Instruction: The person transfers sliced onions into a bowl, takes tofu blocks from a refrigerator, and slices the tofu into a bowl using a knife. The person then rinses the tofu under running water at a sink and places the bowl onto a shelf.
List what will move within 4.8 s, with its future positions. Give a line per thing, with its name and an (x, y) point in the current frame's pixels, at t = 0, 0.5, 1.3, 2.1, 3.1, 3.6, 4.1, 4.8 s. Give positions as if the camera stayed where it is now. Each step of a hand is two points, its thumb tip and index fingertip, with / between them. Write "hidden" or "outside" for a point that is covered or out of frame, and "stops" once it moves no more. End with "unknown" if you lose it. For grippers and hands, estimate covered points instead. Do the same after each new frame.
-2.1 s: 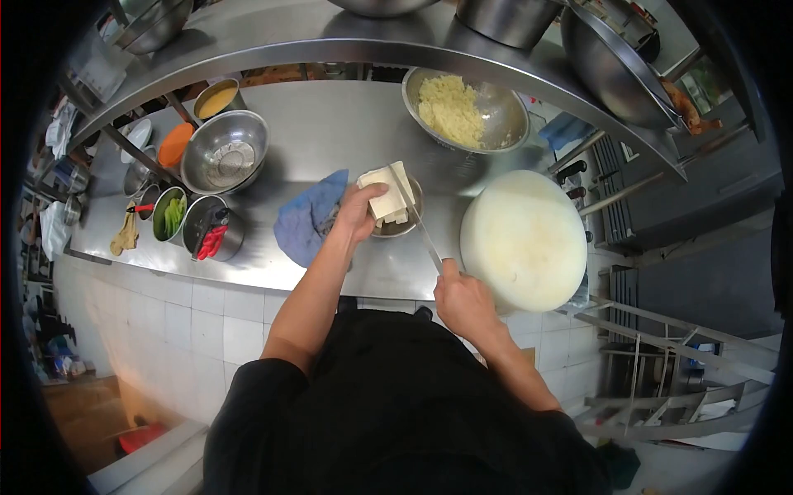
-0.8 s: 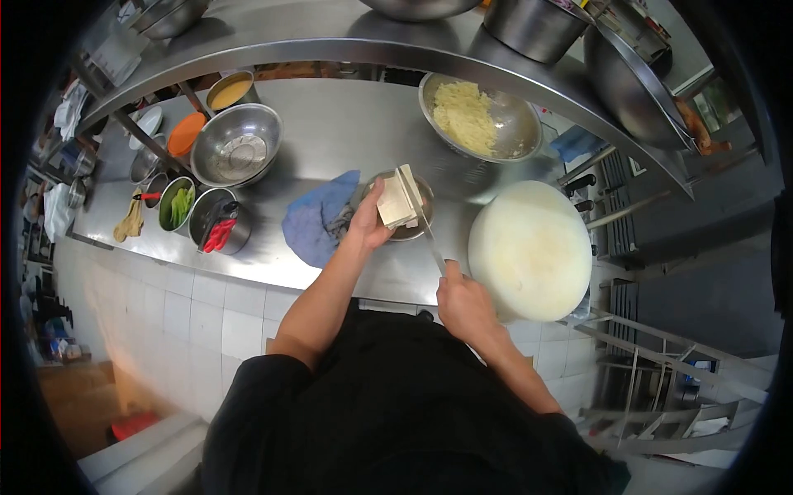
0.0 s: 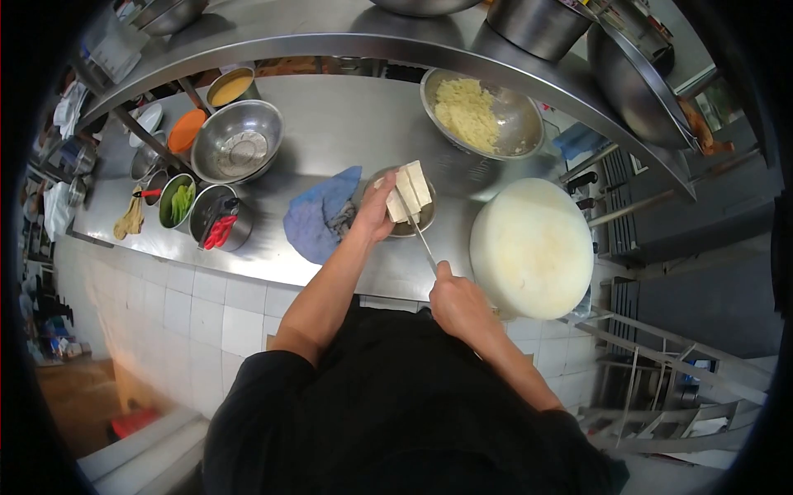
red-handled kitchen knife: (425, 245) (426, 250) (453, 236) (445, 247) (426, 238) (431, 230) (532, 223) (537, 246)
small steel bowl: (400, 203) (400, 203) (400, 203) (400, 203) (400, 203) (400, 203) (402, 195) (400, 241)
white tofu block: (408, 192) (405, 193) (405, 218) (411, 200) (400, 200) (399, 202) (401, 197) (399, 243)
left hand: (390, 172)/(406, 172) (402, 178)/(410, 175) (403, 184)/(428, 205) (400, 172)/(424, 187) (385, 175)/(410, 184) (393, 149)/(384, 168) (371, 194)/(369, 200) (374, 239)/(380, 239)
right hand: (442, 292)/(446, 283) (443, 289)/(448, 282) (477, 264)/(478, 256) (460, 274)/(462, 265) (446, 273)/(450, 268) (443, 260)/(446, 254) (532, 260)/(543, 240) (442, 342)/(446, 337)

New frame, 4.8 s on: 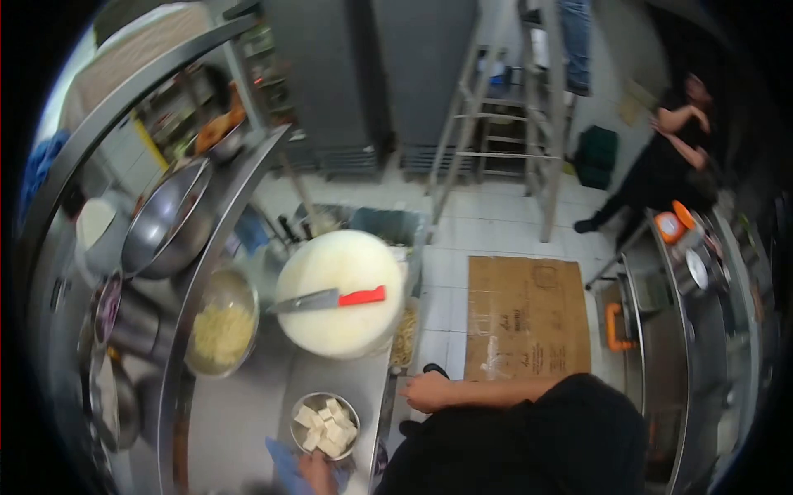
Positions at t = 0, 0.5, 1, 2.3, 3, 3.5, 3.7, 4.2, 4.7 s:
small steel bowl: (325, 426) (523, 376) (678, 391) (709, 373) (727, 319) (728, 329) (730, 322) (725, 340) (713, 363)
white tofu block: (326, 427) (513, 377) (667, 391) (703, 377) (723, 322) (727, 330) (731, 323) (725, 337) (710, 364)
chrome faucet handle: hidden hidden (756, 336) (736, 326) (739, 319) (739, 319) (739, 319) (739, 319) (738, 325)
left hand: (320, 449)/(321, 442) (492, 391)/(496, 386) (680, 359)/(676, 347) (733, 342)/(731, 340) (739, 336)/(739, 334) (729, 337)/(730, 329) (733, 330)/(734, 323) (728, 347)/(731, 341) (731, 334)/(731, 332)
right hand: (413, 403)/(410, 396) (551, 380)/(553, 380) (673, 413)/(670, 410) (703, 383)/(706, 385) (730, 334)/(729, 331) (727, 340)/(726, 339) (730, 335)/(729, 335) (722, 351)/(723, 350) (714, 370)/(713, 371)

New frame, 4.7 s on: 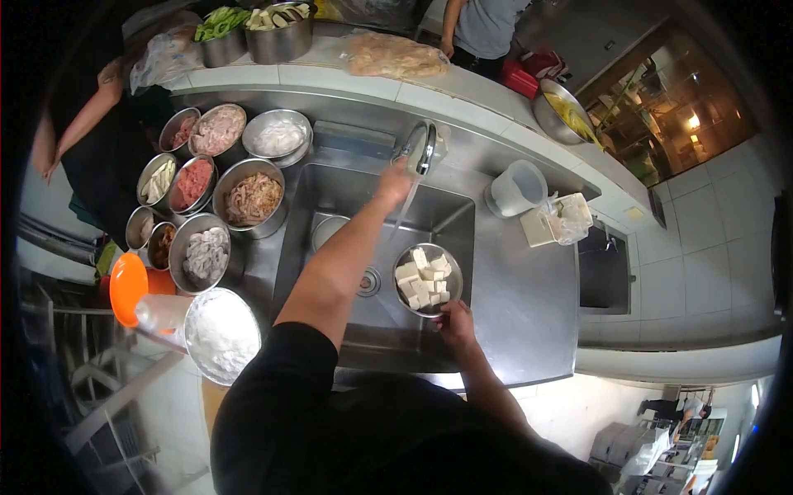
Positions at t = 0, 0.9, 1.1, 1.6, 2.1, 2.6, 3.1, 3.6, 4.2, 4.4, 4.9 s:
small steel bowl: (428, 280) (425, 353) (393, 412) outside hidden hidden hidden hidden hidden hidden hidden
white tofu block: (424, 278) (425, 361) (392, 422) outside hidden hidden hidden hidden hidden hidden hidden
left hand: (404, 170)/(397, 160) (367, 440)/(344, 435) outside outside outside outside outside outside outside outside (459, 491)/(453, 480)
right hand: (444, 305)/(444, 299) (459, 360)/(454, 351) (432, 403)/(424, 397) outside unknown

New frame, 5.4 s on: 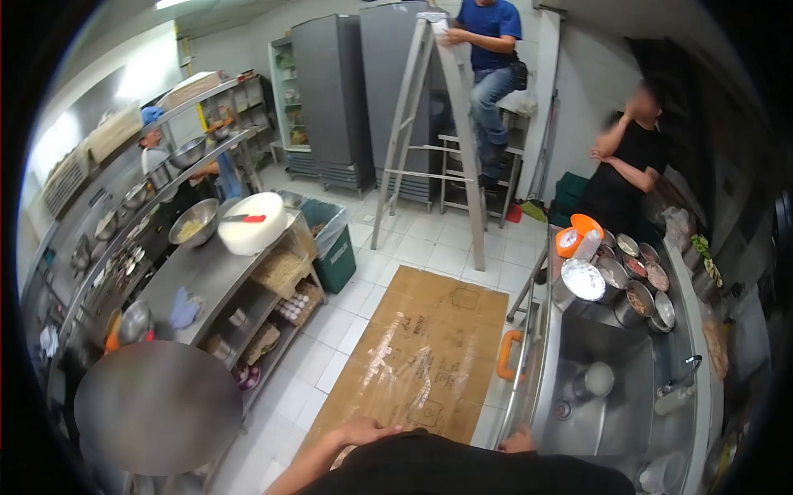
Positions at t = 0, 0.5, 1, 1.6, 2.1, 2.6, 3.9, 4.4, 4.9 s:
left hand: (397, 428)/(385, 435) (318, 489)/(320, 478) outside outside outside outside outside outside outside
right hand: (499, 453)/(503, 453) (507, 456)/(530, 435) (514, 463)/(542, 444) (522, 450)/(545, 433) stops

